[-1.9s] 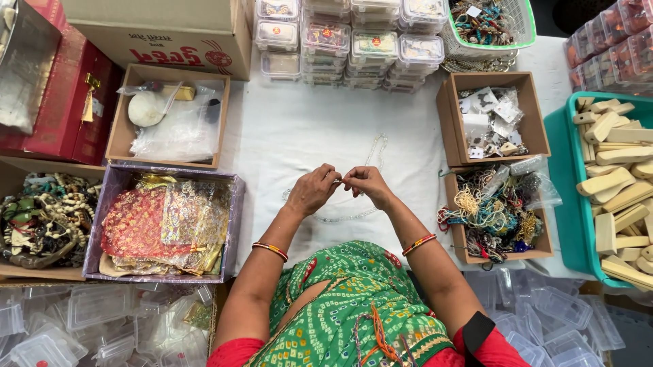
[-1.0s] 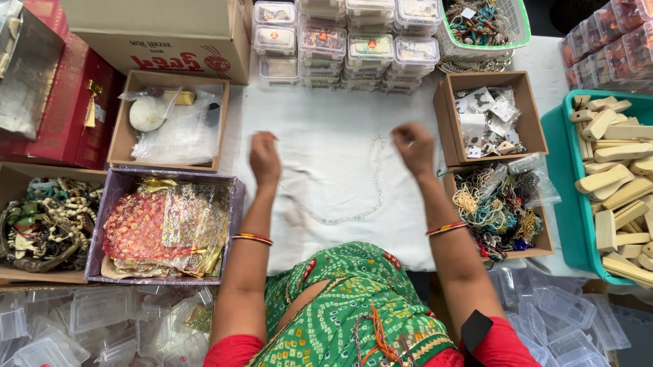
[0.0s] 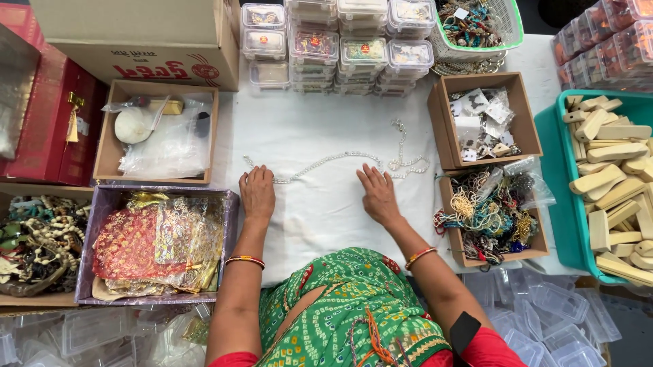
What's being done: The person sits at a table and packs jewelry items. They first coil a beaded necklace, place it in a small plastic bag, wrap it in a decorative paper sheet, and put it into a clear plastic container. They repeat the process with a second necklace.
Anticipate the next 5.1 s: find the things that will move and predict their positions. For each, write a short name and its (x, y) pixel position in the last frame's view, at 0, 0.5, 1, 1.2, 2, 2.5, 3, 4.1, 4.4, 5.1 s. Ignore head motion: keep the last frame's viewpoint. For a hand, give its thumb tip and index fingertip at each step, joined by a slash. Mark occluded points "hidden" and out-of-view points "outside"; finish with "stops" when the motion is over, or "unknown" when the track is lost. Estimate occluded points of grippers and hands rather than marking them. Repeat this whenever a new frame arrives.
clear beaded necklace: (347, 155) (404, 168) (397, 190) (398, 192) (390, 183) (354, 171) (358, 203) (318, 174) (330, 198) (335, 182)
left hand: (266, 181)/(269, 175) (260, 167)/(259, 162) (331, 179)/(334, 190) (324, 159)/(331, 157) (331, 169)/(337, 175) (337, 185)/(340, 197) (318, 160)/(316, 156) (317, 169)/(319, 165) (327, 188)/(333, 196) (324, 165)/(341, 173)
right hand: (372, 193)/(361, 170) (382, 184)/(383, 178) (350, 199)/(353, 175) (321, 200)/(323, 190) (344, 167)/(337, 175) (361, 154)/(366, 161) (319, 205)/(323, 204) (319, 210)/(319, 193) (333, 200)/(335, 189) (345, 185)/(345, 185)

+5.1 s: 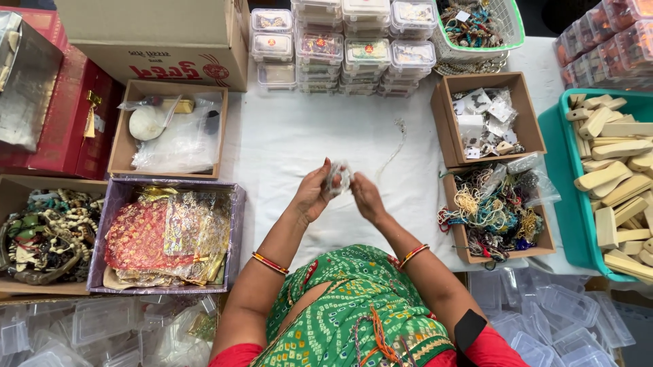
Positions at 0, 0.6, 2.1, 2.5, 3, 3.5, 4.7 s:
clear beaded necklace: (338, 178) (342, 194) (343, 175) (340, 179) (339, 192) (314, 169) (339, 188)
left hand: (327, 161)/(343, 169) (342, 178)/(350, 188) (347, 174)/(347, 165) (343, 187)/(343, 181) (343, 180)/(342, 184) (325, 167)/(322, 174) (341, 196)/(334, 187)
right hand: (347, 181)/(347, 182) (345, 187)/(354, 175) (360, 171)/(346, 183) (353, 177)/(353, 174) (347, 172)/(352, 170) (328, 205)/(328, 198) (345, 176)/(334, 176)

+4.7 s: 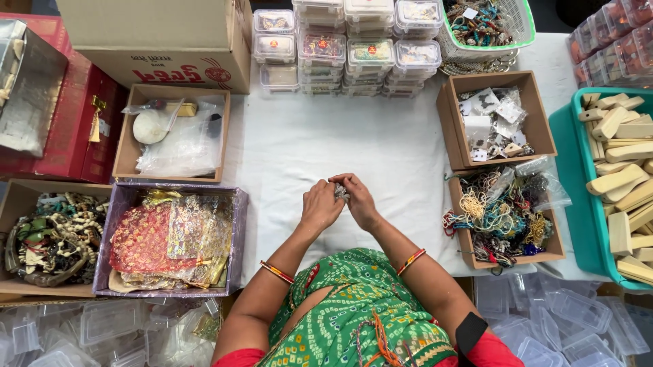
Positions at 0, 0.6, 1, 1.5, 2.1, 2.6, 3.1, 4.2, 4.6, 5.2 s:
clear beaded necklace: (340, 192) (346, 192) (350, 191) (340, 179) (357, 191) (344, 193) (342, 200) (345, 198) (349, 191) (327, 179)
small clear plastic bag: hidden hidden hidden hidden hidden hidden (199, 122) (311, 162) (314, 171) (295, 162)
left hand: (342, 199)/(334, 190) (342, 192)/(340, 194) (348, 194)/(344, 192) (340, 187)/(333, 181) (361, 199)/(356, 177) (215, 147)/(202, 135) (197, 142)/(196, 133) (318, 180)/(320, 171) (327, 184)/(328, 180) (317, 187)/(320, 166)
right hand: (345, 180)/(334, 180) (360, 172)/(345, 181) (363, 182)/(340, 187) (363, 176)/(340, 179) (364, 177)/(349, 176) (365, 177)/(345, 178) (365, 181)/(343, 185) (372, 178)/(346, 182) (372, 177)/(351, 179) (340, 157)/(327, 164)

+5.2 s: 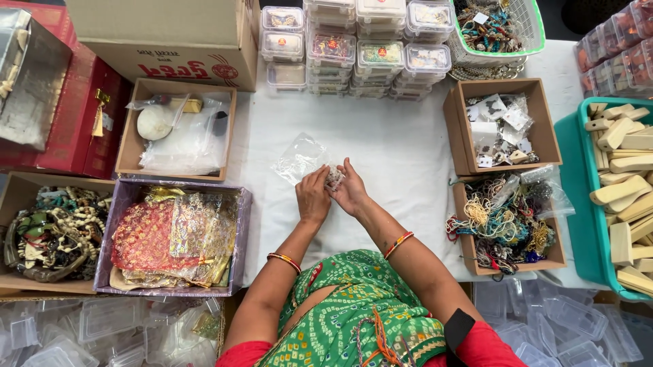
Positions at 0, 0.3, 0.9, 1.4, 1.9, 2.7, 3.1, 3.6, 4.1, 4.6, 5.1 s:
clear beaded necklace: (334, 179) (324, 173) (319, 176) (321, 183) (318, 187) (336, 180) (334, 183) (336, 186) (336, 179) (348, 193) (360, 175)
small clear plastic bag: (302, 161) (300, 162) (300, 167) (299, 176) (315, 185) (342, 177) (343, 176) (348, 173) (347, 180) (360, 191) (377, 164)
left hand: (324, 188)/(327, 167) (319, 186)/(320, 163) (313, 181)/(319, 162) (311, 179)/(319, 165) (311, 174)/(324, 168) (325, 186)/(330, 161) (332, 168)/(338, 163) (322, 176)/(339, 165) (334, 170)/(338, 158) (341, 195)/(356, 170) (360, 204)/(367, 152)
right hand: (348, 159)/(334, 165) (331, 151)/(334, 156) (331, 178)/(338, 172) (323, 197)/(326, 182) (323, 192)/(324, 181) (358, 164)/(358, 165) (363, 173)/(362, 166) (357, 166)/(364, 167) (366, 182)/(365, 177) (373, 181)/(374, 181) (403, 162)/(400, 163)

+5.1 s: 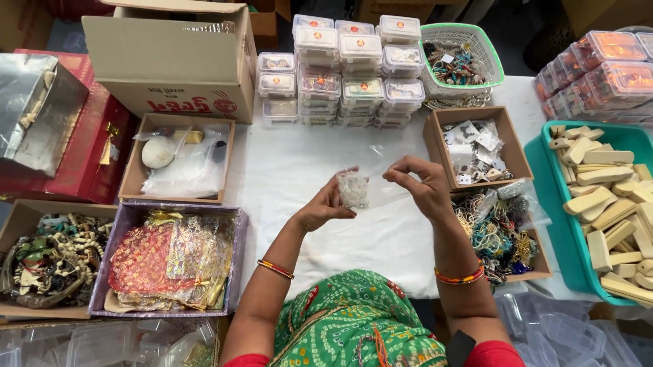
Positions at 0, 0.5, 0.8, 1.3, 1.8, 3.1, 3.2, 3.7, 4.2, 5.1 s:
clear beaded necklace: (353, 191) (344, 189) (347, 197) (348, 216) (356, 218) (359, 218) (360, 220) (359, 220) (348, 217) (330, 222)
small clear plastic bag: (367, 178) (363, 176) (365, 184) (359, 207) (357, 207) (362, 215) (362, 217) (361, 219) (349, 214) (330, 221)
left hand: (354, 217)/(358, 170) (337, 178)/(345, 175) (347, 195)/(351, 182) (346, 203)/(348, 202) (346, 208)/(332, 189) (352, 222)/(349, 220) (353, 220)/(350, 214) (348, 229)/(350, 204) (349, 230)/(343, 213) (339, 223)/(324, 216)
right hand: (390, 174)/(388, 176) (382, 178)/(380, 173) (387, 185)/(385, 185) (378, 202)/(381, 206) (370, 207)/(375, 173) (373, 220)/(375, 216) (370, 220)/(376, 209) (370, 219)/(376, 212) (352, 202)/(346, 195) (343, 221)/(337, 220)

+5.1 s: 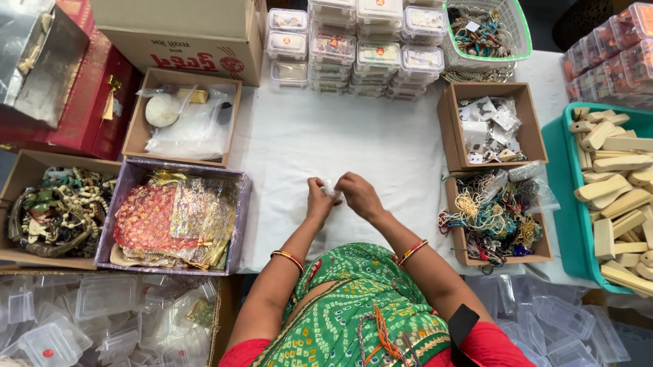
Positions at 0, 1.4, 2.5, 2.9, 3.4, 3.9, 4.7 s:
clear beaded necklace: (331, 190) (333, 188) (334, 186) (339, 188) (338, 178) (345, 189) (342, 181)
small clear plastic bag: (331, 189) (333, 188) (334, 186) (339, 187) (340, 176) (345, 189) (342, 180)
left hand: (340, 192)/(324, 183) (333, 184)/(340, 180) (339, 182)/(340, 174) (339, 186)/(341, 173) (334, 175)/(335, 167) (342, 184)/(339, 180) (343, 191)/(339, 178)
right hand: (344, 189)/(337, 188) (345, 196)/(340, 188) (340, 185)/(344, 180) (345, 180)/(345, 166) (341, 192)/(335, 179) (353, 182)/(354, 178) (349, 189)/(351, 170)

